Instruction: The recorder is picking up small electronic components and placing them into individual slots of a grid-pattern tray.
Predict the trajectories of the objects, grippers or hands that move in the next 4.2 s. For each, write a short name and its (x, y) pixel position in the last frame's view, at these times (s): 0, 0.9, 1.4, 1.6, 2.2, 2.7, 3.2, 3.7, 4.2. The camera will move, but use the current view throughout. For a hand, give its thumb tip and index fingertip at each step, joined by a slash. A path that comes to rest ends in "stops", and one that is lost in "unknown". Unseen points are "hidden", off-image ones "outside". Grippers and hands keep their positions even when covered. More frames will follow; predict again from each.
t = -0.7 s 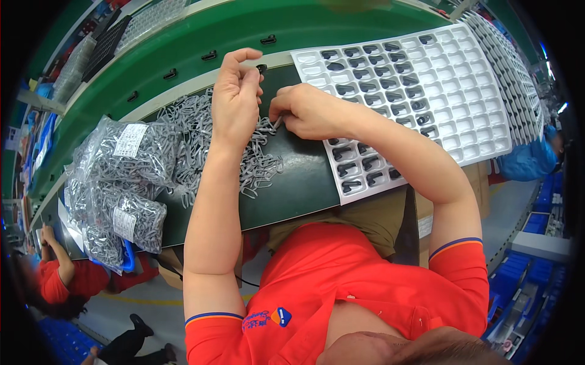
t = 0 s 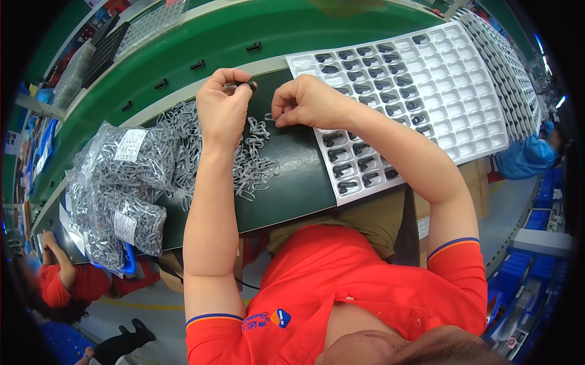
small black plastic component: (251, 86) (252, 76) (261, 79) (264, 81) (275, 86) (282, 85) (291, 36) (285, 38) (285, 38)
gray U-shaped clip: (270, 117) (277, 110) (278, 75) (277, 79) (272, 86) hidden hidden hidden hidden
left hand: (246, 83)/(249, 74) (249, 77)/(249, 71) (273, 92)/(273, 85) (275, 92)/(275, 88) (275, 94)/(275, 78) (271, 87)/(276, 83) (332, 147)/(335, 138) (329, 148)/(340, 137) (331, 142)/(338, 134)
right hand: (281, 124)/(281, 117) (282, 107)/(271, 102) (283, 82)/(280, 77) (282, 80)/(281, 72) (280, 84)/(285, 83) (279, 91)/(284, 85) (295, 35)/(299, 34) (274, 121)/(265, 112) (279, 118)/(266, 118)

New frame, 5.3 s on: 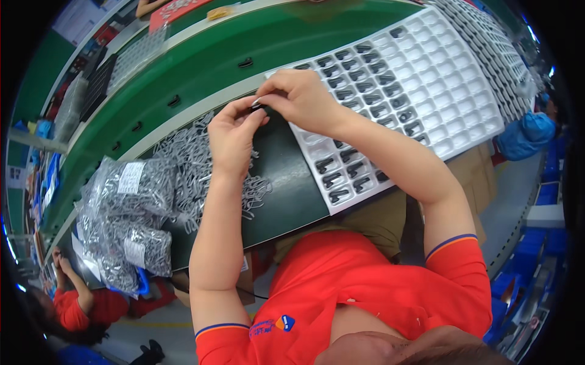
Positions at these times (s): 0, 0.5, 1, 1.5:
small black plastic component: (258, 107) (259, 106) (268, 61) (223, 73)
left hand: (260, 111)/(256, 97) (261, 111)/(257, 97) (287, 124)/(287, 120) (328, 161)/(334, 153)
right hand: (265, 99)/(263, 94) (265, 104)/(270, 102) (271, 56)/(272, 53) (254, 80)/(255, 76)

